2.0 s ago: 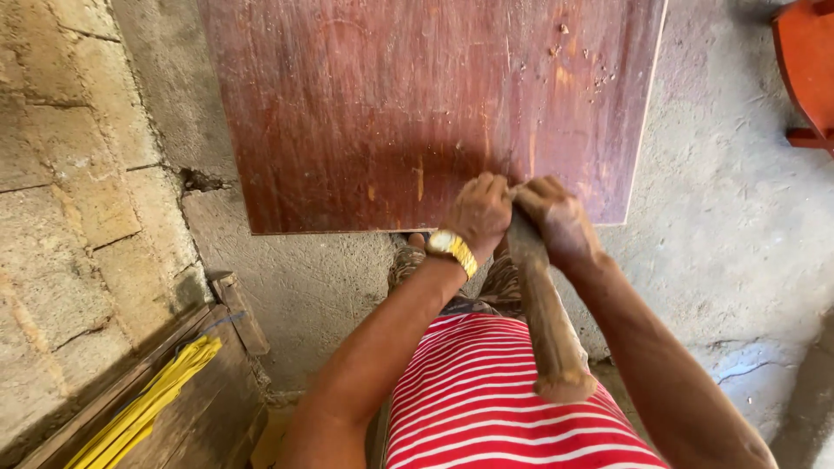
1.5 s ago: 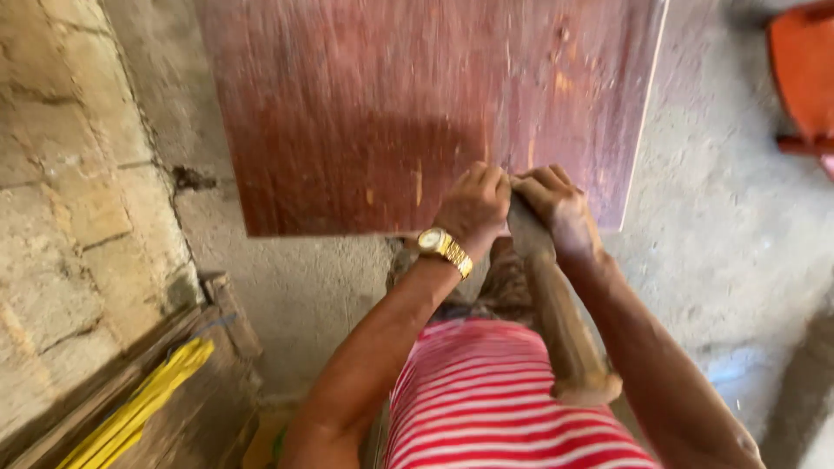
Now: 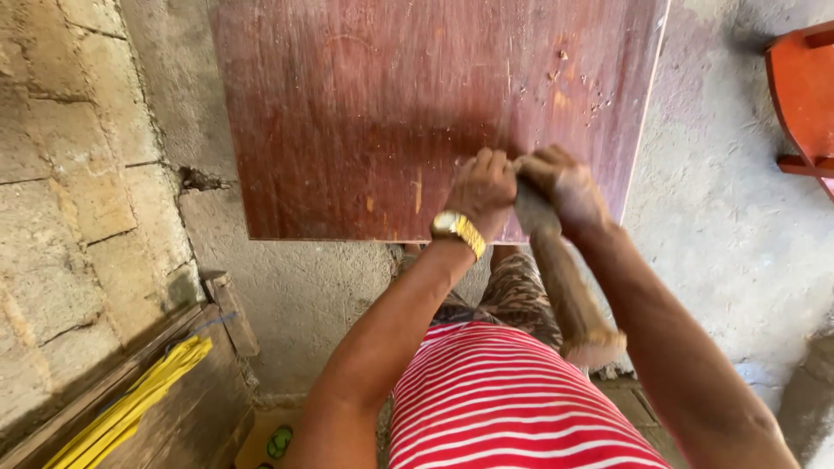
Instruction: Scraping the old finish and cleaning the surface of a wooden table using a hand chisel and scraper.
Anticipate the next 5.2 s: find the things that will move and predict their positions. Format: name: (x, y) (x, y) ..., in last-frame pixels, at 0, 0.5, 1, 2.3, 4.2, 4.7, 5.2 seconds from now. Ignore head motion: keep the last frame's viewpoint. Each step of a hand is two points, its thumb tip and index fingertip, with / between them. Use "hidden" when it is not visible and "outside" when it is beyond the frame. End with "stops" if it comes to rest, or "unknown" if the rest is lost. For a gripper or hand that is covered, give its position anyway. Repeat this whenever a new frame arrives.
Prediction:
wooden-handled scraper blade: (556, 264) (572, 244) (557, 321) (604, 361) hidden hidden hidden
left hand: (501, 169)/(497, 169) (515, 161)/(513, 153) (513, 223)/(509, 223) (486, 250)/(432, 212) (639, 157)/(670, 87) (440, 112)/(411, 42) outside
right hand: (528, 180)/(515, 173) (539, 170)/(525, 160) (532, 238)/(526, 223) (582, 254)/(585, 246) unknown

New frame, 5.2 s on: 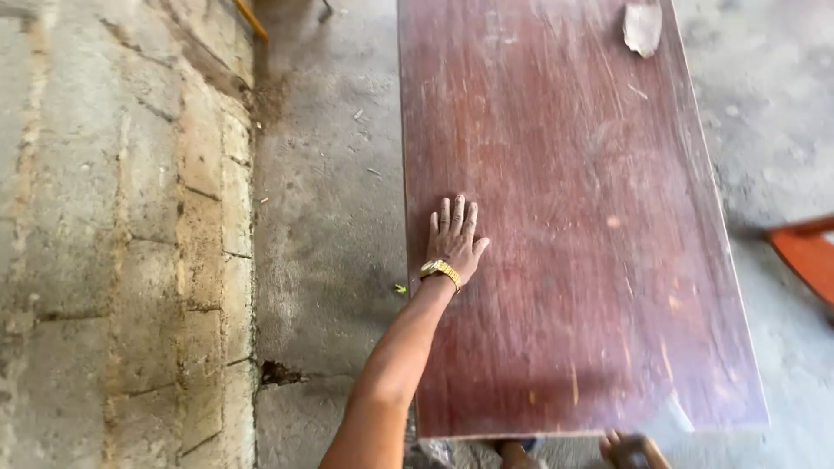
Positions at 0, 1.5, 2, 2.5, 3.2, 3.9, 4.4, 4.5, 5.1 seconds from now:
wooden-handled scraper blade: hidden (302, 229) (453, 338) (563, 203) (499, 146) (519, 149) (509, 178) (512, 193) (516, 150)
left hand: (491, 246)/(472, 208) (303, 275)/(306, 263) (459, 320)/(463, 332) (434, 134)/(434, 118) (467, 118)/(464, 107) (469, 124)/(466, 120) (465, 141)/(465, 134) (467, 158)/(466, 151) (470, 121)/(470, 120)

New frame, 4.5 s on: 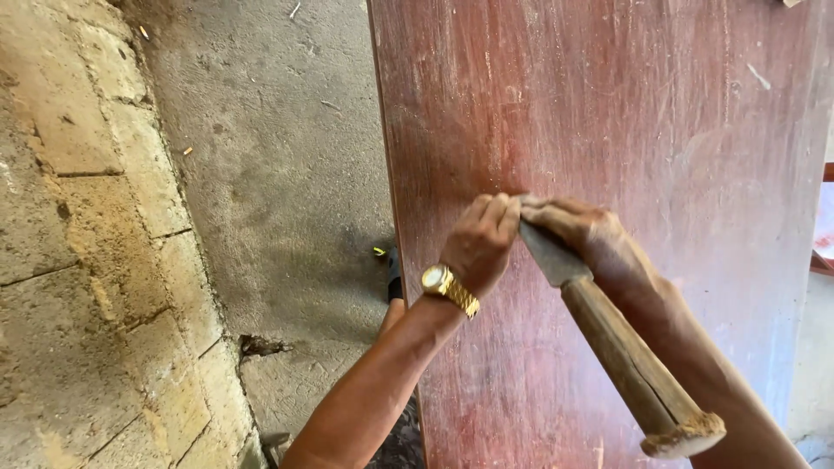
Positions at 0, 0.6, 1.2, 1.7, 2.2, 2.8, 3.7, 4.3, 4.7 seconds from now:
wooden-handled scraper blade: (598, 317) (606, 234) (606, 227) (566, 263) (587, 353) (578, 172) (581, 193) (578, 282) (576, 400)
left hand: (514, 213)/(512, 201) (520, 144)/(520, 140) (508, 145)/(505, 138) (503, 167)/(493, 170) (494, 262)/(491, 257) (485, 113)/(480, 120) (497, 117)/(492, 124) (508, 189)/(500, 196) (502, 290)/(496, 290)
right hand: (540, 246)/(519, 214) (547, 171)/(529, 146) (541, 176)/(520, 153) (519, 187)/(505, 181) (523, 277)/(508, 259) (506, 138)/(494, 136) (511, 145)/(497, 140) (527, 215)/(515, 213) (525, 318)/(510, 302)

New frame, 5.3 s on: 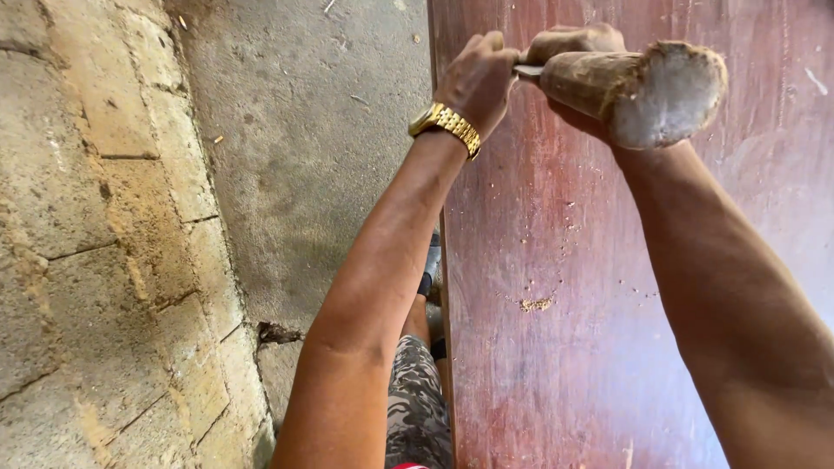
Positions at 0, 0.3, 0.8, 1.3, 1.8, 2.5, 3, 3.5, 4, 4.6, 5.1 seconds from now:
wooden-handled scraper blade: (593, 82) (613, 121) (583, 283) (584, 390) (618, 195) (586, 343) (581, 440) (613, 245) (605, 322) (602, 466) (614, 291)
left hand: (513, 65)/(507, 73) (508, 95)/(507, 102) (508, 203)/(501, 212) (510, 294)/(510, 292) (535, 115)/(532, 119) (522, 237)/(518, 239) (521, 330)/(517, 326) (543, 165)/(538, 166) (540, 227)/(533, 232) (534, 350)/(531, 350) (539, 214)/(536, 213)
right hand: (527, 71)/(538, 86) (527, 102)/(535, 118) (531, 231)/(518, 226) (541, 338)/(524, 316) (551, 149)/(545, 139) (543, 262)/(533, 256) (545, 355)/(534, 343) (565, 196)/(555, 191) (563, 250)/(550, 244) (563, 389)/(550, 368) (562, 243)/(553, 231)

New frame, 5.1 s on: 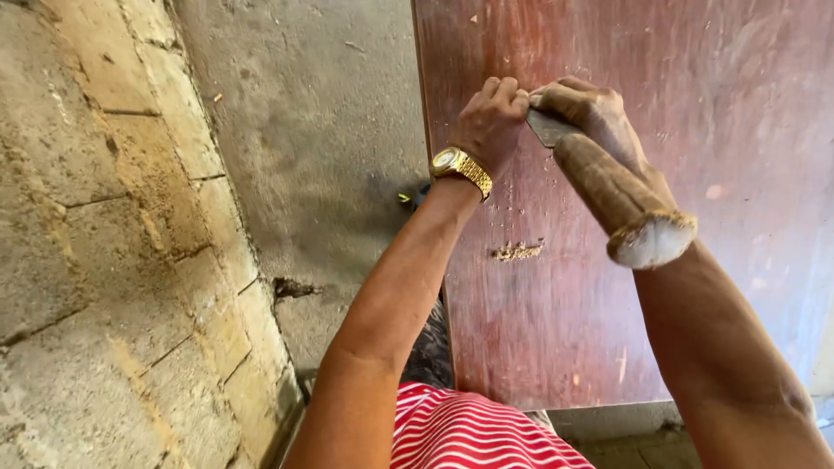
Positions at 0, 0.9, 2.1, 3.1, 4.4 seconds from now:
wooden-handled scraper blade: (593, 173) (552, 123) (552, 103) (535, 313) (561, 233)
left hand: (519, 106)/(516, 106) (485, 79)/(489, 79) unknown
right hand: (538, 125)/(527, 110) (488, 94)/(481, 100) (480, 93)/(481, 102) (481, 263)/(481, 264) (495, 177)/(500, 175)

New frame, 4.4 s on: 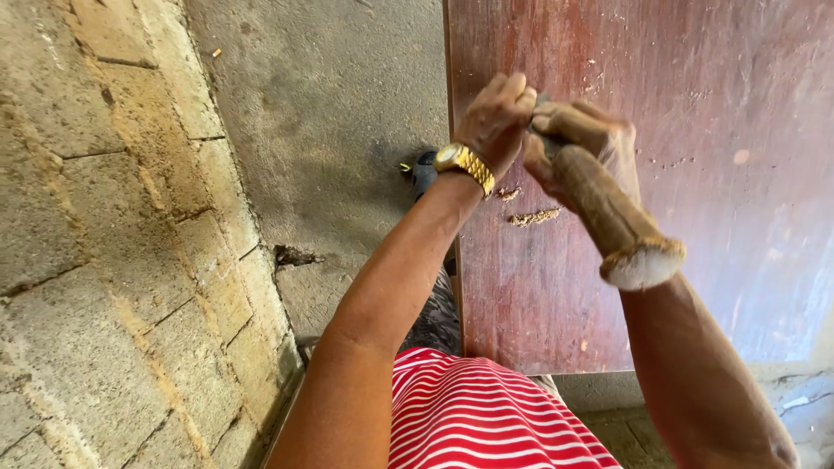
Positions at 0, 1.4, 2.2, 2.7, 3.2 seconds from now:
wooden-handled scraper blade: (593, 190) hidden (555, 207) (577, 63) (591, 11)
left hand: (525, 95)/(520, 106) outside (497, 123)/(492, 129) (477, 47)/(476, 46) outside/(452, 9)
right hand: (531, 125)/(536, 123) outside (485, 166)/(492, 176) (505, 75)/(502, 80) (496, 46)/(494, 51)

